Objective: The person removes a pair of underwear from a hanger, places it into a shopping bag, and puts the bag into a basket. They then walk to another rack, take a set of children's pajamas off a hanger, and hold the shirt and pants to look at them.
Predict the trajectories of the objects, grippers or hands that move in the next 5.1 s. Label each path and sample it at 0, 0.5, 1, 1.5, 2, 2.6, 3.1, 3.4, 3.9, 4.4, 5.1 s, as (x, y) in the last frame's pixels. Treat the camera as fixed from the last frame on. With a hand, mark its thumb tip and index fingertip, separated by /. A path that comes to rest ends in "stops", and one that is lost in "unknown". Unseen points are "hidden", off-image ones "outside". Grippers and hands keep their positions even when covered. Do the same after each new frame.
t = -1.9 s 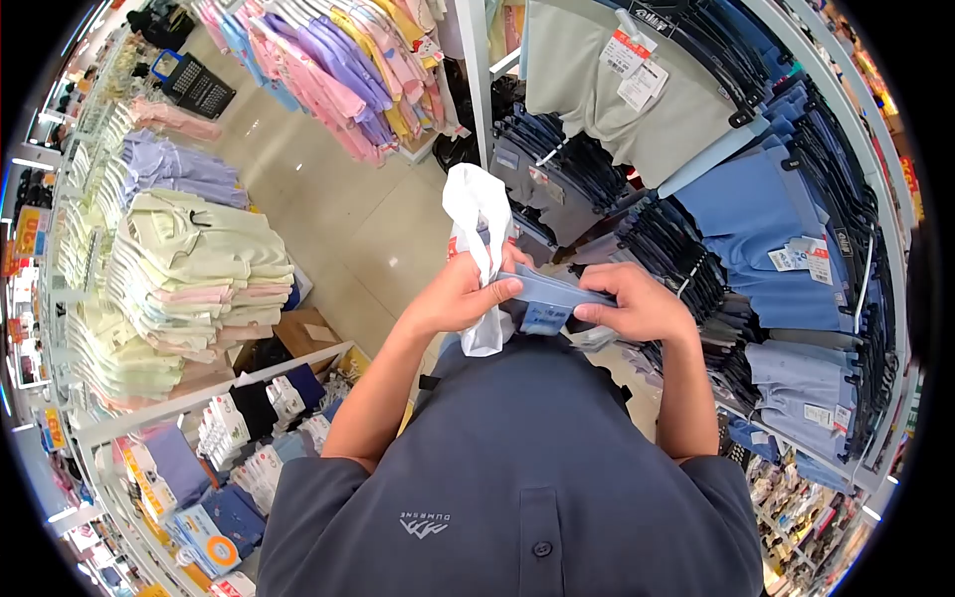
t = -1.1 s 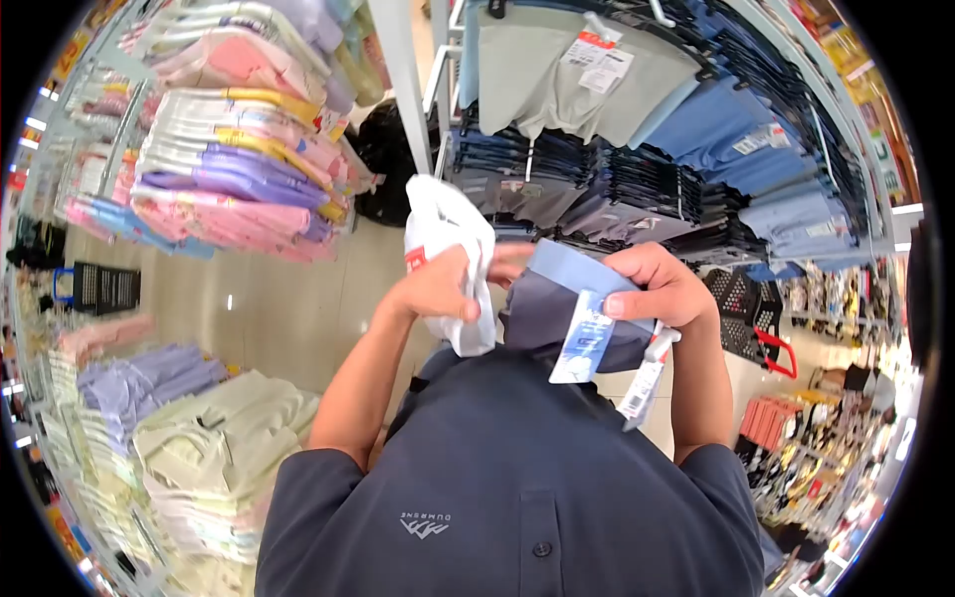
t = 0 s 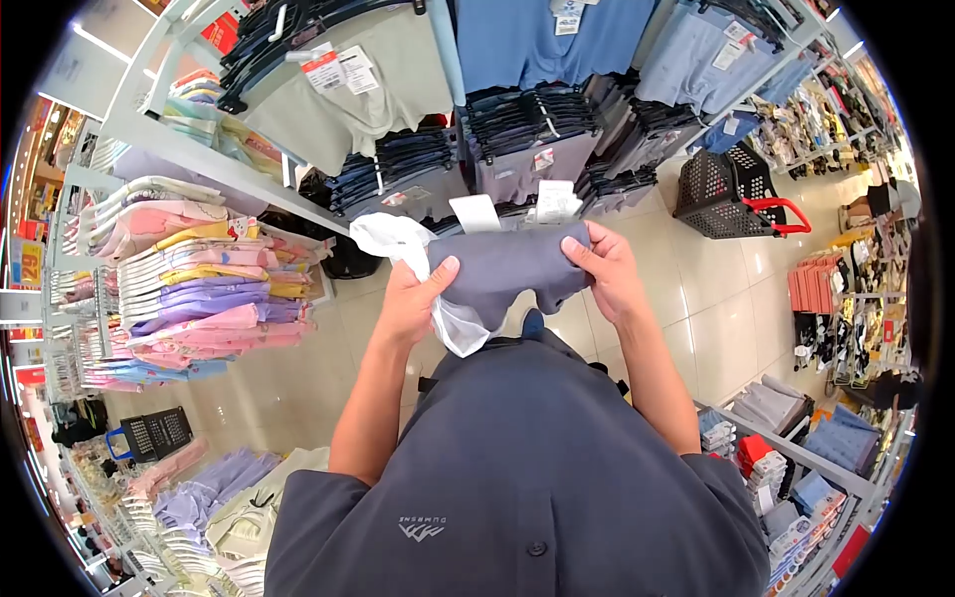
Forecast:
gray underwear with blue waistband: (512, 269) (545, 279) (541, 283) (507, 285) (507, 272) (496, 281) (513, 271) (479, 278) (425, 295) (362, 288) hidden
small white plastic bag with red logo: (418, 269) (444, 263) (454, 250) (439, 252) (442, 249) (419, 250) (439, 265) (419, 270) (418, 299) (367, 306) (358, 326)
left hand: (453, 259)/(459, 246) (499, 304)/(490, 246) (483, 287)/(488, 289) (453, 269)/(479, 263) (477, 265)/(487, 257) (452, 245)/(481, 261) (424, 260)/(445, 239) (420, 261)/(433, 234) (373, 276)/(400, 261) (372, 297)/(398, 317) (391, 308)/(410, 329)
right hand: (566, 246)/(559, 239) (585, 288)/(578, 236) (581, 228)/(580, 230) (526, 246)/(514, 249) (491, 300)/(492, 264) (498, 303)/(487, 261) (520, 276)/(516, 252) (472, 282)/(471, 268) (421, 331)/(444, 314) (379, 333)/(387, 318) (384, 351)/(388, 346)

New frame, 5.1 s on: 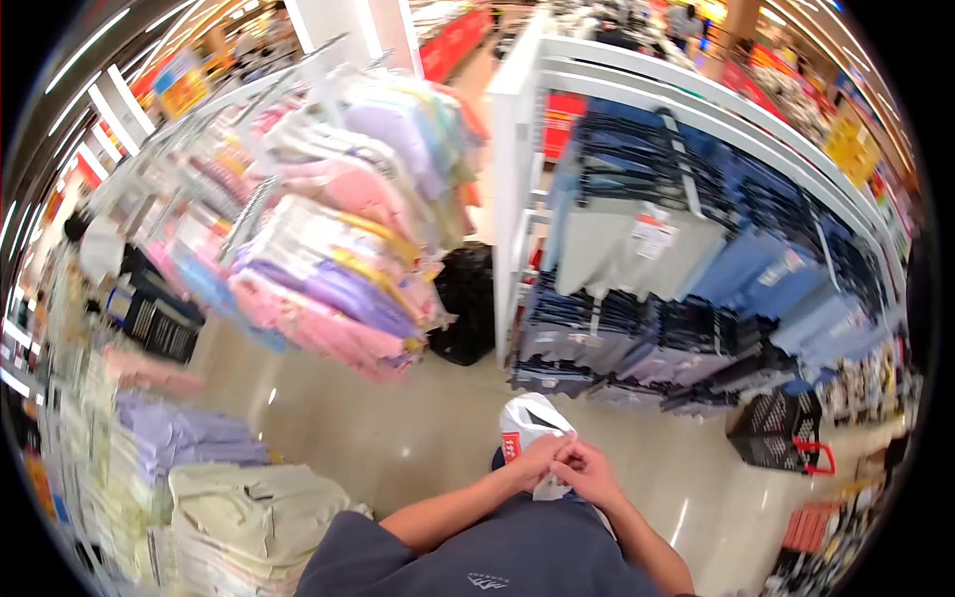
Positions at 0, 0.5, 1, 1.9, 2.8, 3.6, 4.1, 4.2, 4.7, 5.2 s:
small white plastic bag with red logo: (534, 433) (633, 436) (719, 475) (793, 425) (712, 456) (660, 529) (630, 543) (623, 547) (599, 564) (519, 543)
black shopping basket with red handle: (776, 433) (776, 433) (776, 433) (776, 433) (783, 431) (781, 446) (754, 444) (749, 441) hidden hidden
left hand: (569, 432)/(574, 455) (646, 445)/(658, 448) (723, 481)/(725, 481) (789, 429)/(789, 438) (708, 458)/(709, 465) (658, 537)/(654, 543) (644, 542)/(632, 548) (633, 548)/(621, 551) (617, 568)/(605, 568) (528, 543)/(525, 548)
right hand: (554, 465)/(558, 462) (637, 480)/(649, 471) (707, 498)/(717, 488) (784, 455)/(791, 440) (816, 467)/(820, 460) (810, 463)/(808, 462) (780, 471)/(778, 472) (773, 470)/(771, 471) (727, 458)/(726, 460) (697, 460)/(696, 463)

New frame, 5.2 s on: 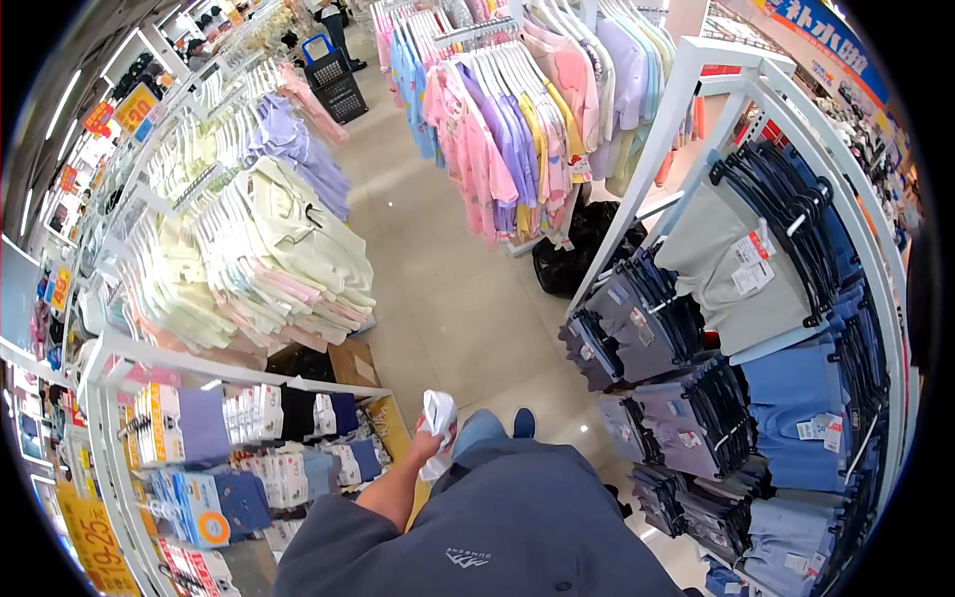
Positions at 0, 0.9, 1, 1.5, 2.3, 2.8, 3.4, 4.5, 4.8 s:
small white plastic bag with red logo: (437, 430) (493, 342) (502, 345) (543, 367) (612, 496) (585, 522) (547, 488) (520, 473) (509, 467)
large white plastic bag with red logo: hidden (583, 498) (583, 498) (569, 486) (536, 540) (500, 554) (486, 556) (605, 475) (531, 336)
left hand: (442, 435)/(436, 440) (476, 335)/(466, 331) (479, 332)/(470, 327) (508, 334)/(500, 328) (579, 456)/(577, 451) (568, 544)/(565, 533) (513, 495)/(515, 491) (555, 444)/(554, 453) (498, 298)/(485, 306)
right hand: (609, 524)/(606, 526) (486, 476)/(492, 477) (508, 474)/(507, 475) (564, 460)/(559, 467) (479, 580)/(473, 578) (433, 590)/(416, 581) outside (503, 456)/(524, 456) (473, 477)/(502, 487)

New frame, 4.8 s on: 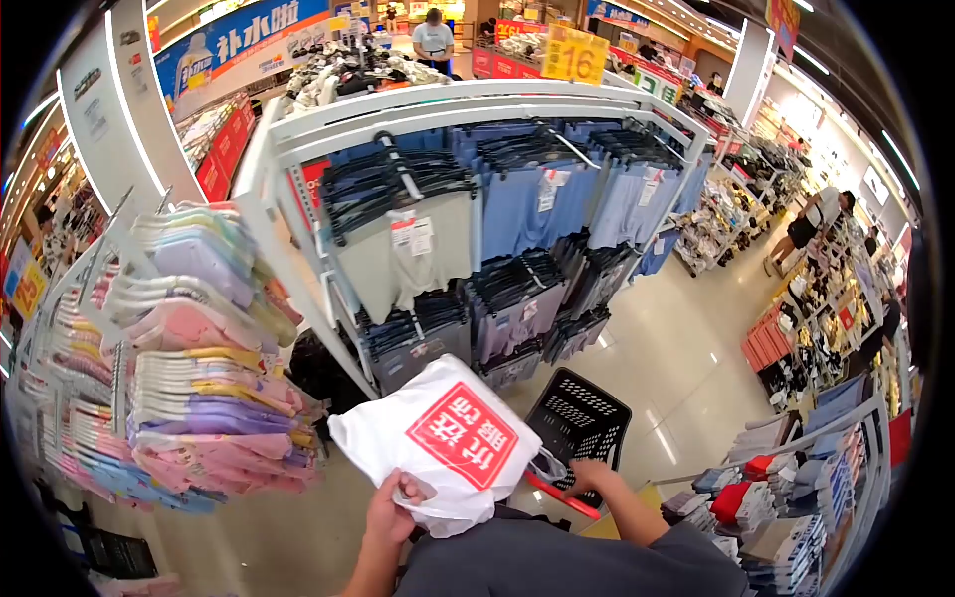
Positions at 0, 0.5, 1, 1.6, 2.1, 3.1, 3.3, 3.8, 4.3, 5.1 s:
small white plastic bag with red logo: (546, 467) hidden hidden hidden hidden (149, 542) hidden hidden hidden hidden
large white plastic bag with red logo: (440, 443) (289, 544) (218, 573) (150, 548) (113, 515) (136, 527) (155, 525) (198, 485) (217, 467) (166, 487)
black shopping basket with red handle: (576, 433) (565, 436) (502, 464) (422, 509) (351, 540) (317, 554) stops
left hand: (398, 470)/(406, 482) (255, 554)/(265, 565) (180, 562)/(186, 565) (126, 540)/(130, 540) (93, 504)/(98, 509) (116, 516)/(122, 511) (122, 533)/(125, 518) (118, 516)/(99, 478) (145, 542)/(140, 526) (93, 501)/(87, 492)
right hand: (559, 495)/(566, 470) (562, 483)/(572, 478) (461, 492)/(471, 488) (362, 510)/(371, 507) (306, 565)/(309, 561) (127, 532)/(123, 520) (133, 515)/(132, 509) (131, 461)/(130, 449) (133, 421)/(134, 409) (94, 469)/(88, 462)

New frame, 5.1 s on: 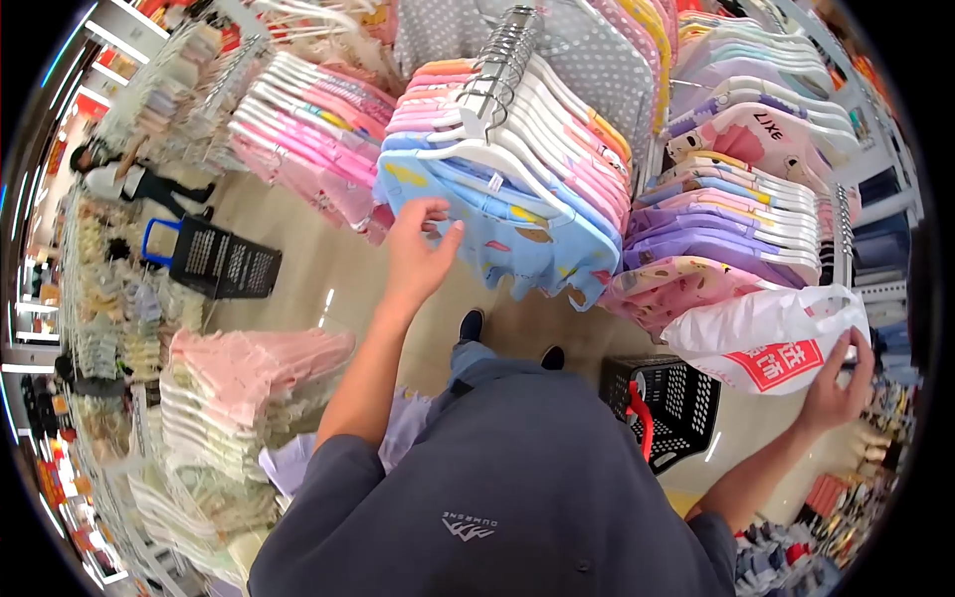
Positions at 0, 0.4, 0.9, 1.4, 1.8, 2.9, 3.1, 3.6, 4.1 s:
light blue patterned pajama set on hanger: (500, 224) (500, 224) (485, 231) (481, 226) (460, 277) (479, 265) (482, 252) (508, 206) (489, 236)
periwinkle blue pajama set on hanger: (516, 204) (516, 204) (505, 212) (487, 224) (460, 276) (482, 264) (487, 248) (504, 193) (504, 193)
bunch of pink pajamas on hangers: (515, 134) (515, 134) (515, 134) (513, 183) (492, 227) (505, 203) (509, 185) (507, 124) (507, 124)
left hand: (457, 229)/(444, 204) (444, 173)/(443, 130) (447, 160)/(449, 122) (451, 154)/(455, 115) (438, 179)/(444, 139) (463, 158)/(470, 127) (469, 162)/(476, 139) (470, 124)/(446, 77) (431, 219)/(398, 189)
right hand: (841, 337)/(851, 328) (545, 224)/(565, 182) (551, 205)/(581, 172) (548, 174)/(579, 150) (532, 210)/(553, 191) (588, 195)/(592, 201) (572, 203)/(606, 156) (583, 190)/(597, 157) (563, 238)/(576, 241)

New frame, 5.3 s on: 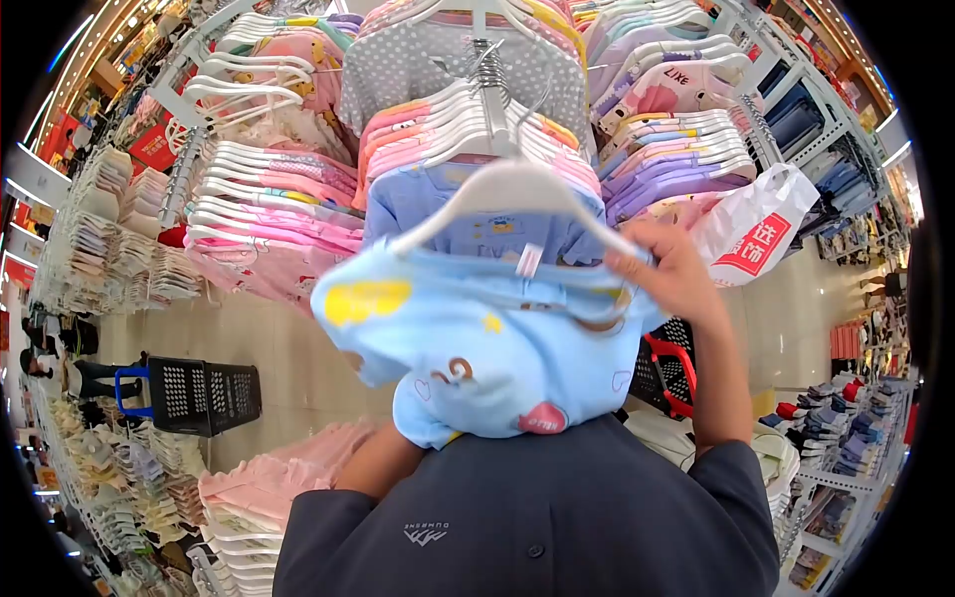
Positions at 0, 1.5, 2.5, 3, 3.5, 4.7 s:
light blue patterned pajama set on hanger: (492, 336) (476, 303) (512, 321) (505, 320) (520, 282) (577, 304)
periwinkle blue pajama set on hanger: (480, 212) (480, 212) (531, 241) (483, 229) (490, 220) (490, 220)
left hand: (497, 339)/(528, 323) (391, 330)/(394, 309) (414, 322)/(411, 316) (421, 314)/(421, 310) (439, 282)/(433, 286) (551, 304)/(536, 307)
right hand: (609, 264)/(615, 262) (557, 313)/(555, 301) (641, 210)/(657, 224) (548, 183)/(559, 182) (607, 270)/(603, 263) (555, 312)/(546, 289)

